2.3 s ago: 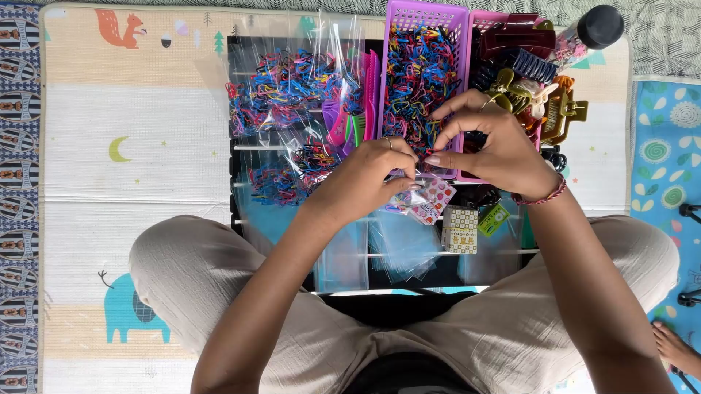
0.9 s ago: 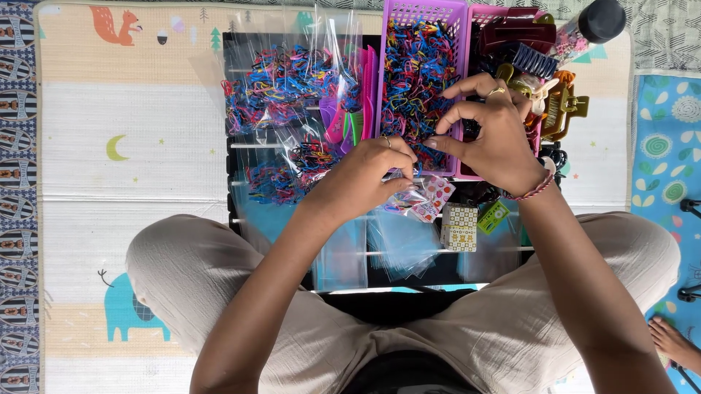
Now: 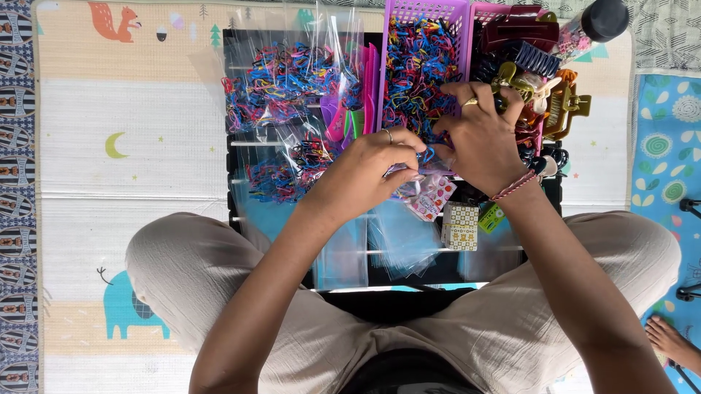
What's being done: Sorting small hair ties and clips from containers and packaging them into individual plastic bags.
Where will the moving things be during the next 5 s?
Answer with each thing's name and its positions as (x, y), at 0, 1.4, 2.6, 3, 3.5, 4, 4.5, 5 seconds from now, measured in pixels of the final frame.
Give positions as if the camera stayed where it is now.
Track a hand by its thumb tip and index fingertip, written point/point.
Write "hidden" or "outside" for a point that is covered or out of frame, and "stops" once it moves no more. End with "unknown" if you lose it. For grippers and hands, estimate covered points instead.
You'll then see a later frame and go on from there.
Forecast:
clear plastic bag of colorful hair ties: (407, 188) (405, 193) (402, 191) (401, 190) (395, 203) (400, 194) (401, 192) (398, 199)
left hand: (412, 175)/(406, 178) (409, 179)/(411, 174) (407, 179)/(410, 174) (405, 179)/(407, 174) (408, 192)/(405, 193) (406, 182)/(404, 182) stops
right hand: (441, 148)/(445, 134) (434, 140)/(446, 143) (429, 160)/(437, 144) (426, 155)/(430, 151) (413, 141)/(427, 129) (425, 144)/(439, 135) (415, 165)/(421, 159) (421, 126)/(425, 121)

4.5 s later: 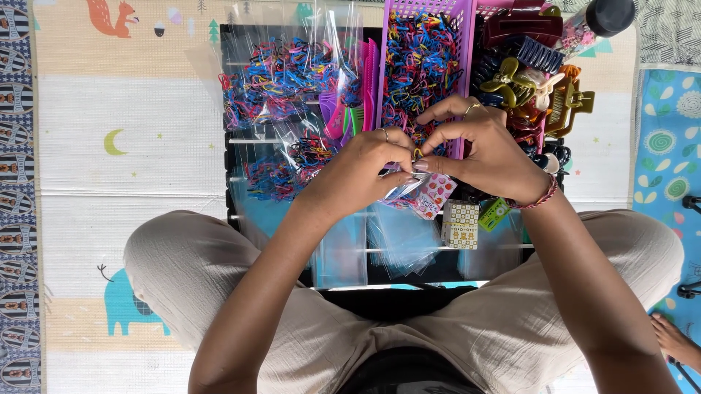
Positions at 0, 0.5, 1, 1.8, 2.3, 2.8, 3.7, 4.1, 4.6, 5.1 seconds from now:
right hand: (418, 163)/(424, 156) (424, 123)/(428, 117) (412, 114)/(414, 99) (427, 129)/(439, 121) (426, 167)/(429, 157) (439, 122)/(456, 134) (427, 129)/(440, 124) (429, 154)/(435, 151) (438, 130)/(449, 145) (428, 140)/(434, 131)

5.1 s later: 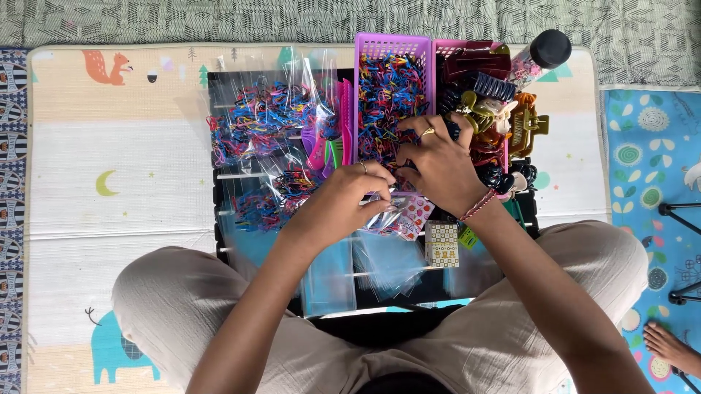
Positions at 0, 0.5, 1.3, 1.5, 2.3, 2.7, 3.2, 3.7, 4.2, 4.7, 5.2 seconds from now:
clear plastic bag of colorful hair ties: (384, 217) (383, 215) (384, 216) (384, 214) (389, 207) (390, 194) (396, 170) (379, 146) (361, 128) (359, 132) (391, 181)
small red hair tie: hidden hidden hidden hidden hidden hidden hidden hidden hidden (401, 162) (418, 140)
left hand: (385, 206)/(385, 208) (384, 206)/(381, 210) (389, 207)/(387, 207) (390, 203)/(391, 204) (388, 202)/(388, 200) (389, 178)/(390, 179) (399, 194)/(394, 182) (394, 169)/(394, 146) (384, 159)/(373, 129) (385, 162)/(372, 129) (387, 216)/(391, 189)
right hand: (402, 171)/(406, 163) (402, 173)/(408, 165) (408, 165)/(422, 159) (400, 181)/(411, 174) (400, 178)/(403, 183) (402, 174)/(397, 170) (420, 150)/(410, 150) (441, 121)/(421, 111) (408, 165)/(413, 147) (408, 165)/(416, 158) (422, 148)/(432, 144)

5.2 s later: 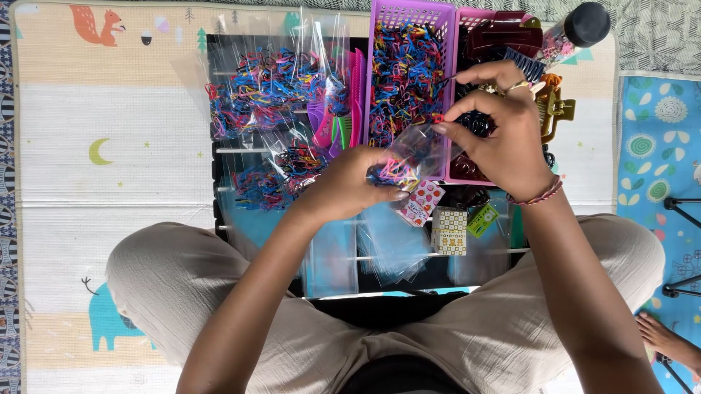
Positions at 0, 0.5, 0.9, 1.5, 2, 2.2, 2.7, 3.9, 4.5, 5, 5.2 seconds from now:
clear plastic bag of colorful hair ties: (403, 162) (407, 172) (412, 153) (413, 154) (371, 110) (378, 116) (384, 122) (398, 156) (404, 149) (409, 140) (407, 140)
small red hair tie: (437, 118) (435, 147) hidden hidden hidden hidden hidden hidden hidden hidden hidden
left hand: (396, 200)/(402, 171) (395, 205)/(401, 171) (409, 191)/(407, 156) (419, 194)/(423, 161) (390, 135)/(386, 116) (395, 144)/(392, 119) (389, 153)/(390, 128) (392, 185)/(391, 158) (415, 195)/(418, 164) (412, 173)/(419, 161) (416, 177)/(419, 170)
right hand: (440, 128)/(453, 124) (440, 163)/(447, 151) (446, 143)/(440, 91) (421, 158)/(425, 144) (417, 162)/(421, 147) (420, 162)/(422, 152) (417, 159)/(421, 148) (432, 135)/(445, 128) (415, 149)/(414, 141) (421, 145)/(423, 135) (416, 145)/(414, 137)

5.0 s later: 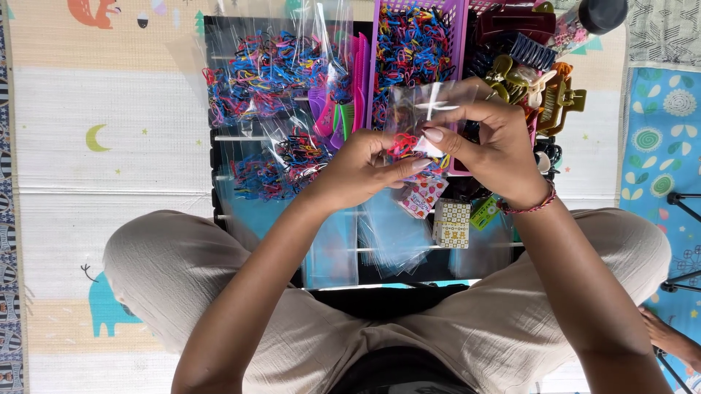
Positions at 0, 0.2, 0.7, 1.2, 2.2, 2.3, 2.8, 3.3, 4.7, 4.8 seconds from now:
clear plastic bag of colorful hair ties: (417, 134) (415, 133) (413, 129) (404, 122) (227, 178) (222, 178) (250, 166) (261, 168) hidden hidden
empty clear plastic bag: hidden hidden hidden hidden hidden hidden hidden hidden (354, 208) (365, 193)
left hand: (419, 168)/(427, 155) (424, 173)/(426, 165) (403, 132)/(401, 133) (406, 130)/(401, 116) (221, 162)/(211, 153) (215, 162)/(203, 155) (244, 159)/(229, 150) (256, 153)/(229, 141) (340, 121)/(319, 130) (366, 157)/(358, 140)
right hand: (429, 139)/(432, 128) (425, 138)/(423, 130) (433, 126)/(429, 133) (413, 143)/(412, 146) (420, 136)/(415, 124) (420, 137)/(415, 124) (418, 141)/(411, 126) (399, 173)/(388, 160) (379, 187)/(383, 183) (389, 171)/(398, 169)

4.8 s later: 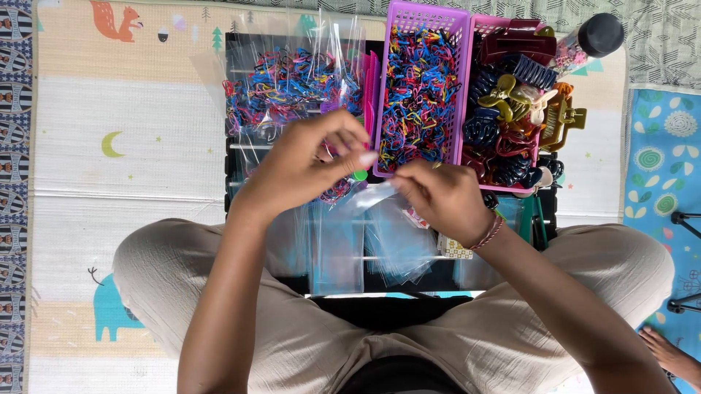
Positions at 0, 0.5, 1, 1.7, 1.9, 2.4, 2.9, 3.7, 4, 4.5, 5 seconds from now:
empty clear plastic bag: (370, 200) (403, 137) (382, 182) (396, 205) (394, 210) (407, 196) (402, 205) (394, 131) (391, 115) (400, 105) (389, 116)
left hand: (374, 163)/(366, 148) (366, 136)/(367, 141) (390, 176)/(384, 175) (410, 202)/(400, 171) (411, 202)/(404, 178) (400, 194)/(395, 188) (409, 188)/(406, 191) (371, 126)/(368, 129) (351, 111)/(345, 111) (347, 105)/(341, 103) (350, 105)/(347, 110)
right hand: (393, 179)/(403, 178) (452, 123)/(443, 141) (423, 157)/(413, 135) (412, 174)/(426, 184) (408, 178)/(425, 193) (417, 151)/(438, 181) (419, 151)/(437, 178) (435, 136)/(421, 149) (416, 160)/(417, 166) (404, 176)/(398, 164) (403, 198)/(397, 189)

